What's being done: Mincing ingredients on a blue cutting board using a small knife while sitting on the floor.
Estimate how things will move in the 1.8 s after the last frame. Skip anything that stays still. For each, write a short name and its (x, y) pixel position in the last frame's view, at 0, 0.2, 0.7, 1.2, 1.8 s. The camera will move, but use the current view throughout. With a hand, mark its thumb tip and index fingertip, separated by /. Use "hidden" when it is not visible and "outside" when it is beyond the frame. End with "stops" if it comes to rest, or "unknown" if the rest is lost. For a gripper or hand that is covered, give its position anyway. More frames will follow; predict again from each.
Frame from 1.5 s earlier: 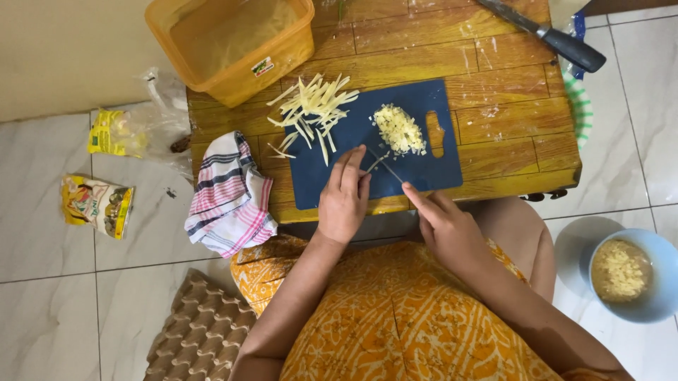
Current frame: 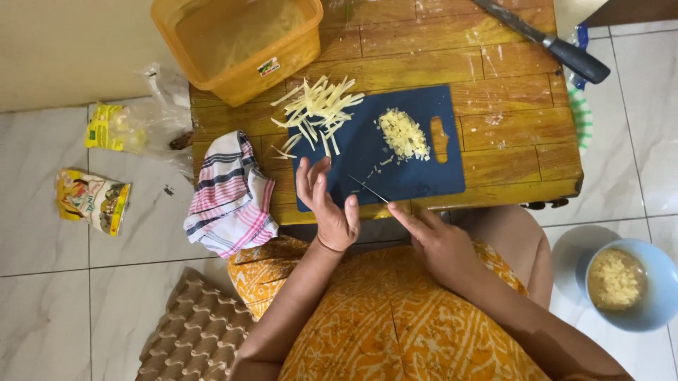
small kitchen knife: (378, 196) (377, 196) (385, 190) (401, 174) (361, 204)
left hand: (351, 194)/(324, 172) (350, 200)/(320, 174) (354, 217)/(316, 179) (328, 223)/(287, 181) (306, 239)/(273, 201)
right hand: (417, 231)/(388, 204) (421, 234)/(394, 211) (419, 226)/(391, 196) (432, 214)/(408, 185) (401, 235)/(371, 211)

